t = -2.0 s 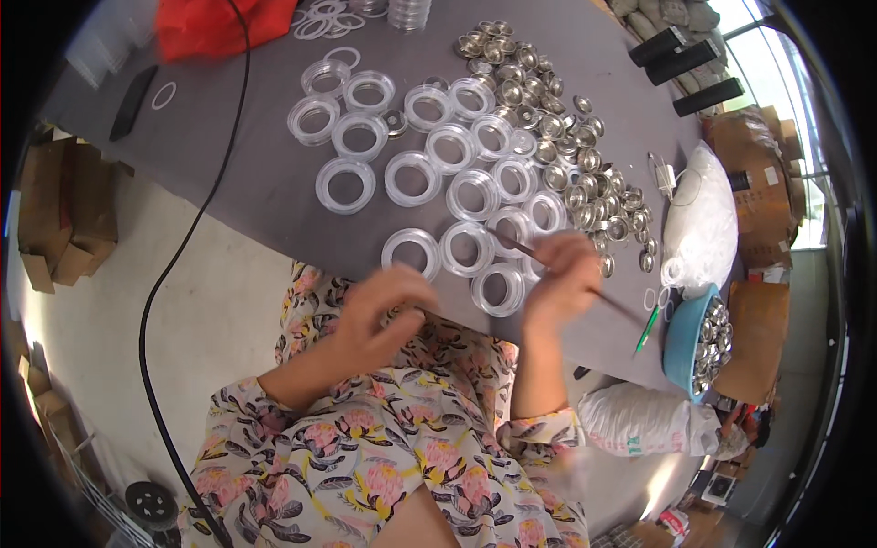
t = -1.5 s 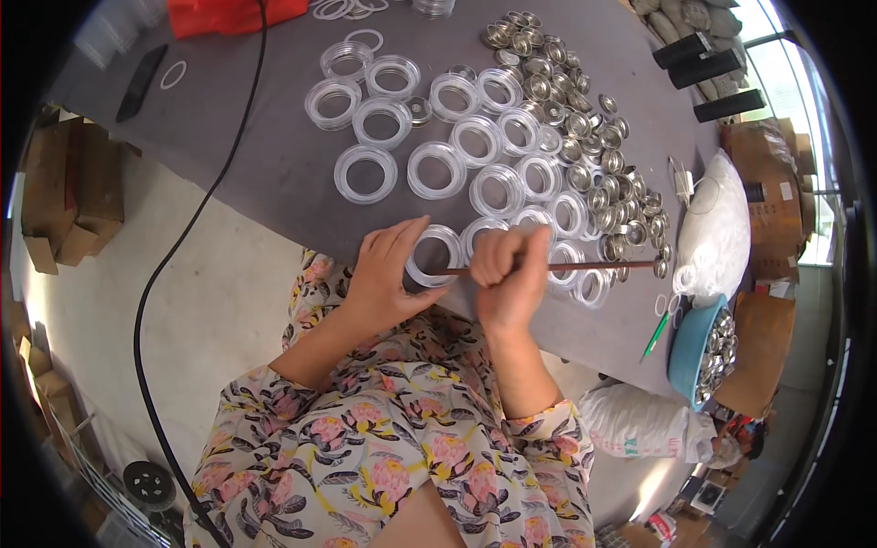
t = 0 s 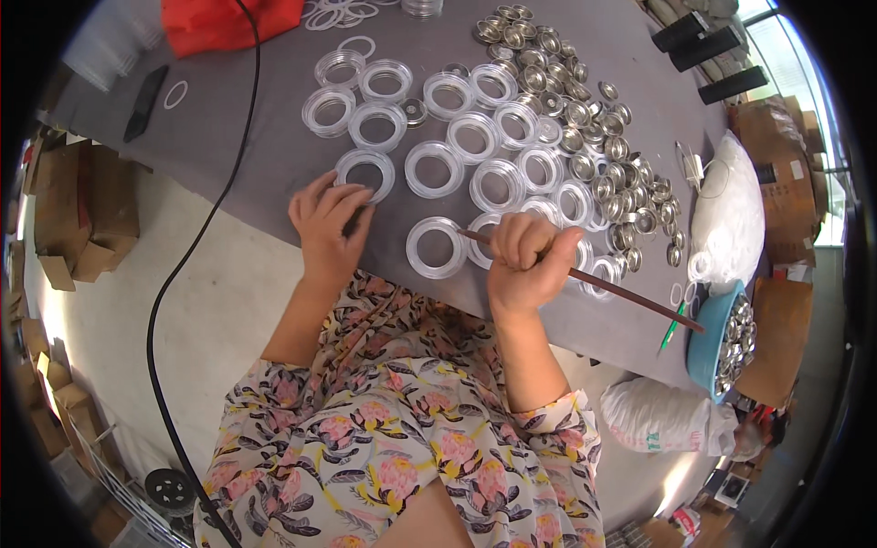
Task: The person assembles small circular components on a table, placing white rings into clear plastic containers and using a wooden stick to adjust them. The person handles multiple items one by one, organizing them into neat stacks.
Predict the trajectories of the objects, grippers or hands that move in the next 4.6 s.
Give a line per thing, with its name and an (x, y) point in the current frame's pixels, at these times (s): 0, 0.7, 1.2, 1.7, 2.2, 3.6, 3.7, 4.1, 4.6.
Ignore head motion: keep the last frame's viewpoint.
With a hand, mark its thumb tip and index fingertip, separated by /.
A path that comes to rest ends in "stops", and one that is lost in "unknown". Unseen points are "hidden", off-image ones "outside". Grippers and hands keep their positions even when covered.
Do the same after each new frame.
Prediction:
long brown wooden stick: (581, 277) (566, 266) (579, 266) (582, 276) (611, 303) (579, 247) (590, 253) (595, 291) (617, 310)
clear plastic ring lid: (364, 175) (439, 256) (436, 257) (439, 250) (438, 251) hidden hidden hidden hidden
clear plastic ring lid: (434, 170) (434, 170) (434, 170) (434, 170) (435, 187) (443, 255) (443, 254) (440, 230) (440, 230)
clear plastic ring lid: (377, 126) (377, 126) (377, 126) (377, 126) (377, 126) (377, 126) (377, 126) (377, 126) (422, 158)
left hand: (374, 218)/(369, 189) (449, 293)/(442, 221) (450, 294)/(440, 222) (446, 276)/(434, 205) (414, 231)/(426, 220) (457, 295)/(445, 216) (456, 295)/(444, 216) (416, 205)/(404, 150) (403, 203)/(420, 190)
right hand: (585, 231)/(528, 271) (560, 225)/(517, 284) (529, 218)/(503, 276) (575, 229)/(523, 268) (625, 259)/(562, 290) (538, 186)/(496, 249) (531, 184)/(501, 250) (591, 237)/(534, 285) (625, 261)/(566, 298)

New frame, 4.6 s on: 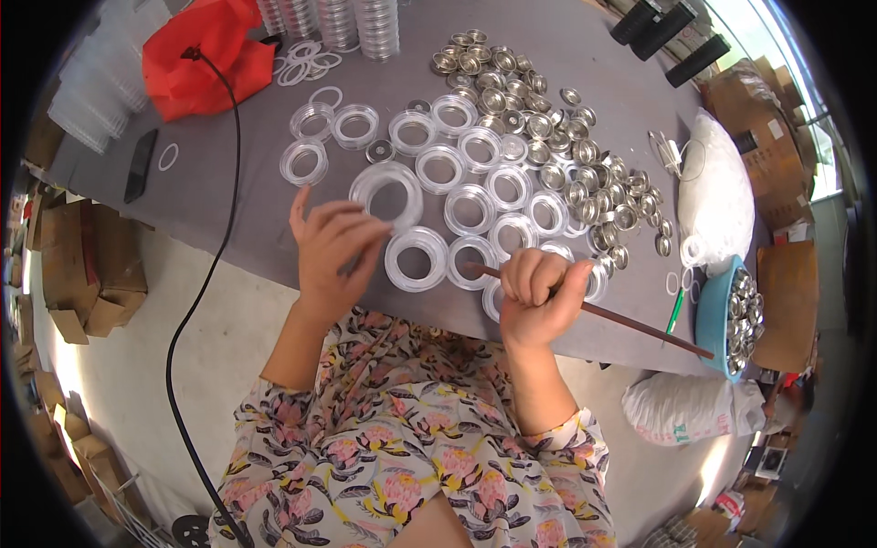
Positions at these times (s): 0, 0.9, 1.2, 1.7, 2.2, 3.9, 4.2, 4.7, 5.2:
long brown wooden stick: (592, 308) (540, 262) (570, 231) (557, 247) (599, 280) (547, 256) (561, 203) (579, 245) (581, 175)
clear plastic ring lid: (386, 196) (420, 262) (421, 263) (421, 262) (425, 260) hidden hidden hidden hidden
clear plastic ring lid: (304, 162) (304, 162) (304, 162) (304, 162) (366, 191) (430, 261) (430, 265) (436, 266) (437, 261)
left hand: (379, 240)/(391, 226) (437, 301)/(420, 226) (439, 303)/(420, 228) (422, 293)/(405, 219) (364, 234)/(370, 216) (447, 306)/(424, 223) (448, 306)/(427, 225) stops
right hand: (591, 260)/(540, 305) (529, 213)/(490, 282) (494, 185)/(487, 260) (535, 194)/(493, 253) (609, 234)/(551, 282) (506, 186)/(478, 256) (501, 168)/(495, 258) (563, 187)/(513, 252) (503, 151)/(491, 234)

